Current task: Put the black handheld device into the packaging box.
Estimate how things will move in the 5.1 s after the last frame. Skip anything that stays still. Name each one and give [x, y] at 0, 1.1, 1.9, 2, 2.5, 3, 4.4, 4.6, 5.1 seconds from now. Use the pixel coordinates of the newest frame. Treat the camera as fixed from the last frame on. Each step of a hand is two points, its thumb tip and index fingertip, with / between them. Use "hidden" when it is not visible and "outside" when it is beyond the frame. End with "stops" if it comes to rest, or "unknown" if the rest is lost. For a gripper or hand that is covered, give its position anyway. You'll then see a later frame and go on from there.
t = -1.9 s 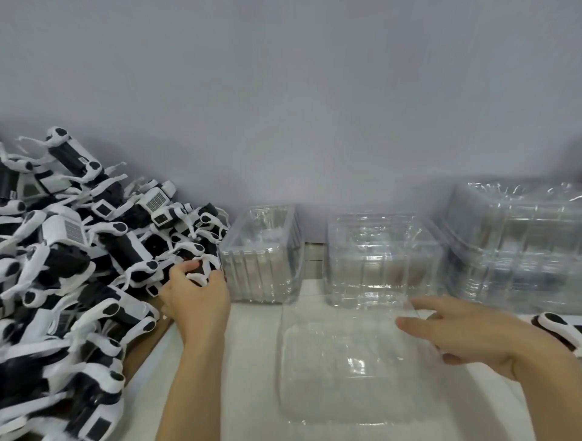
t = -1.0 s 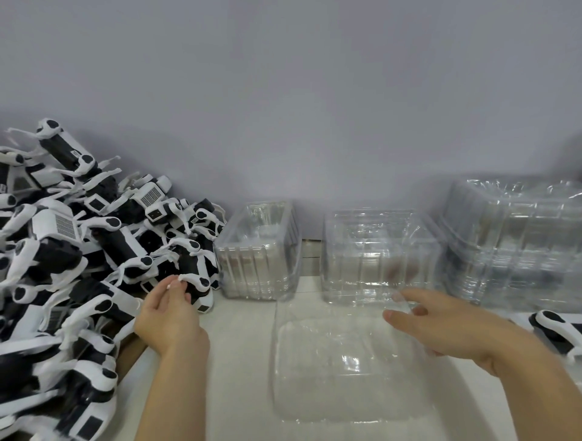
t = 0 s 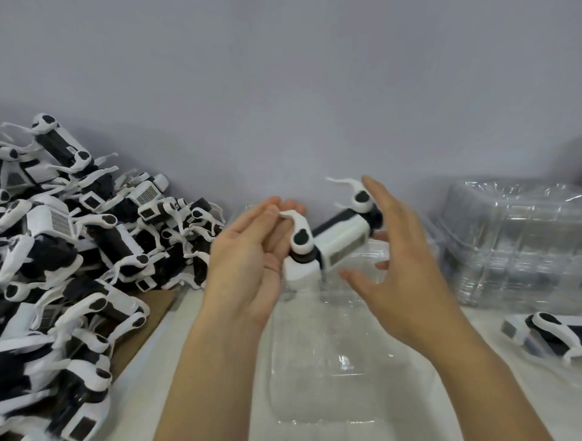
clear plastic packaging tray: [347, 360] [347, 360] [347, 360] [347, 360] [344, 351] stops
black and white robot dog device: [332, 238] [338, 256] [356, 279] [345, 284] [333, 310] [334, 309] [328, 308] [328, 309] [331, 314]
left hand: [276, 211]/[281, 201] [309, 241]/[313, 239] [290, 290]/[303, 283] [287, 290]/[303, 286] [288, 290]/[306, 293] [304, 282]/[309, 295] [303, 287]/[313, 278] [300, 291]/[311, 277] [297, 301]/[312, 279]
right hand: [339, 276]/[363, 183] [333, 277]/[344, 228] [356, 291]/[351, 278] [347, 300]/[342, 288] [332, 322]/[325, 305] [333, 321]/[324, 295] [330, 314]/[321, 288] [332, 314]/[322, 290] [332, 318]/[320, 290]

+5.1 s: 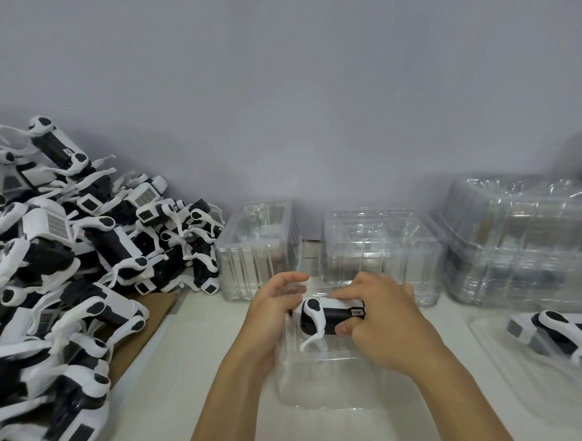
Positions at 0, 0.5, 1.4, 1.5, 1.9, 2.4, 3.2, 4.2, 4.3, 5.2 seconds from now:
black and white robot dog device: [333, 315] [332, 318] [328, 320] [324, 321] [334, 324] [345, 324] stops
left hand: [299, 302]/[313, 280] [296, 312]/[311, 284] [298, 315]/[314, 284] [297, 315]/[313, 285] [298, 303]/[311, 283] [325, 302]/[313, 283] [324, 296]/[311, 280] [315, 279]/[314, 282] [315, 279]/[315, 281] [301, 283]/[313, 280]
right hand: [335, 319]/[321, 290] [332, 322]/[324, 292] [300, 325]/[312, 327] [297, 327]/[315, 334] [326, 304]/[318, 287] [374, 317]/[370, 302] [379, 321]/[380, 308] [307, 329]/[304, 313] [305, 331]/[306, 324] [358, 310]/[346, 296]

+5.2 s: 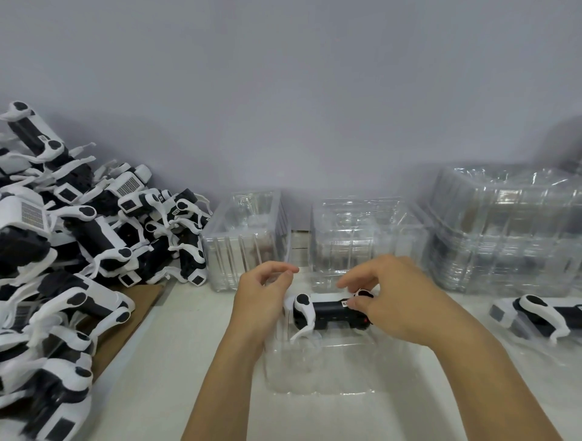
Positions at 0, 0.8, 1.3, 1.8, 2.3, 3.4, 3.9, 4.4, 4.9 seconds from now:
clear plastic packaging tray: [336, 338] [337, 338] [338, 337] [337, 338] [337, 338] [343, 338] [347, 337] [352, 326] [343, 235]
black and white robot dog device: [330, 311] [326, 312] [327, 312] [326, 312] [328, 311] [340, 311] [343, 313] [346, 296] [338, 223]
left hand: [289, 272]/[301, 268] [288, 273]/[301, 268] [289, 274]/[300, 268] [289, 274]/[301, 269] [289, 274]/[301, 268] [370, 340]/[352, 296] [369, 360]/[355, 302] [379, 348]/[360, 282] [373, 297]/[349, 219]
right hand: [346, 297]/[334, 284] [335, 304]/[321, 309] [353, 312]/[310, 328] [346, 324]/[324, 323] [362, 306]/[326, 321] [387, 256]/[355, 259] [384, 257]/[354, 258] [425, 230]/[395, 227] [376, 211]/[385, 184]

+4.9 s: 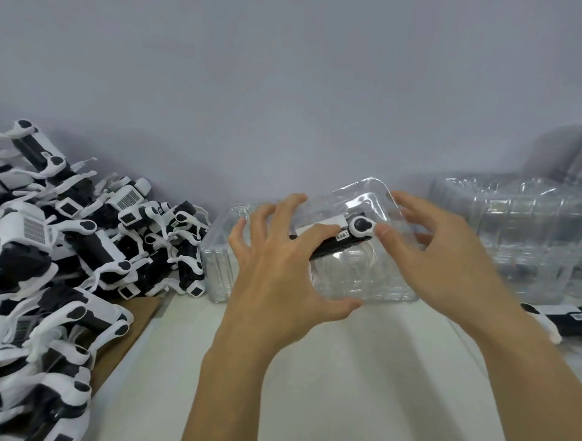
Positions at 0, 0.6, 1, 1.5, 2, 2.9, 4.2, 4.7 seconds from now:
clear plastic packaging tray: [336, 247] [339, 242] [296, 203] [263, 212] [267, 210] [317, 240] [387, 372] [437, 377]
black and white robot dog device: [332, 235] [335, 231] [279, 199] [274, 205] [279, 207] [321, 234] [381, 337] [431, 341]
left hand: [366, 308]/[343, 231] [366, 301]/[344, 230] [301, 228]/[269, 190] [219, 215]/[277, 218] [225, 223]/[278, 219] [298, 243]/[320, 236] [312, 307]/[301, 305] [312, 299]/[355, 323]
right hand: [368, 223]/[376, 198] [380, 220]/[386, 178] [414, 202]/[392, 188] [309, 245]/[304, 225] [310, 248]/[307, 230] [377, 212]/[350, 195] [401, 325]/[375, 304] [345, 326]/[323, 301]

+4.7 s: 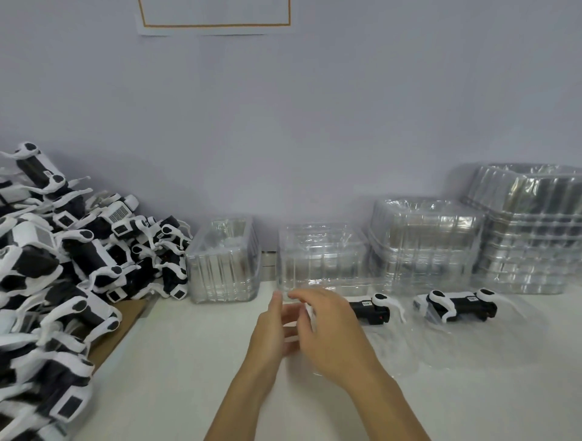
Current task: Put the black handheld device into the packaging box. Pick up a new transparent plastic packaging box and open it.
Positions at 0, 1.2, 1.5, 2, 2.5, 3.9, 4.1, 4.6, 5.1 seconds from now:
clear plastic packaging tray: [359, 332] [454, 324] [467, 323] [454, 321] stops
black and white robot dog device: [357, 310] [459, 305] [472, 304] [459, 303] stops
clear plastic packaging tray: hidden [325, 249] [325, 247] [339, 177] [293, 248] [280, 266] [281, 273] [286, 307] [304, 330]
left hand: [278, 291]/[311, 309] [321, 248]/[323, 237] [318, 244]/[319, 239] [306, 196]/[315, 187] [268, 290]/[278, 276] [242, 283]/[216, 269] [249, 293]/[227, 273] [163, 279]/[161, 275] [191, 282]/[178, 266]
right hand: [302, 307]/[286, 290] [403, 311]/[384, 288] [413, 316]/[395, 289] [370, 289]/[358, 272] [355, 267]/[345, 253] [319, 280]/[333, 251] [321, 277]/[328, 258] [321, 292]/[327, 289] [342, 293]/[346, 303]

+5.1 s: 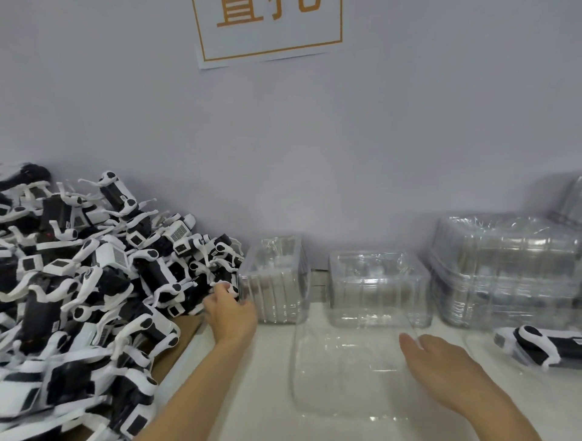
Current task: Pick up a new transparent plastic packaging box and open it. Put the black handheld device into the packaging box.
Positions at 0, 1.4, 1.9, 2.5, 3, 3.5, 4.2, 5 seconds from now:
black and white robot dog device: [226, 289] [220, 302] [225, 284] [275, 223] [313, 277] [350, 297] [354, 289] [350, 300]
left hand: [243, 302]/[230, 285] [221, 299]/[212, 304] [233, 286]/[231, 298] [285, 234]/[290, 227] [304, 273]/[320, 288] [343, 291]/[359, 309] [341, 270]/[339, 266] [289, 302]/[296, 292]
right hand: [405, 327]/[407, 336] [405, 325]/[402, 337] [404, 325]/[401, 334] [404, 324]/[400, 336] [378, 303]/[380, 273] [370, 312]/[364, 265] [360, 304]/[369, 275] [352, 313]/[352, 284]

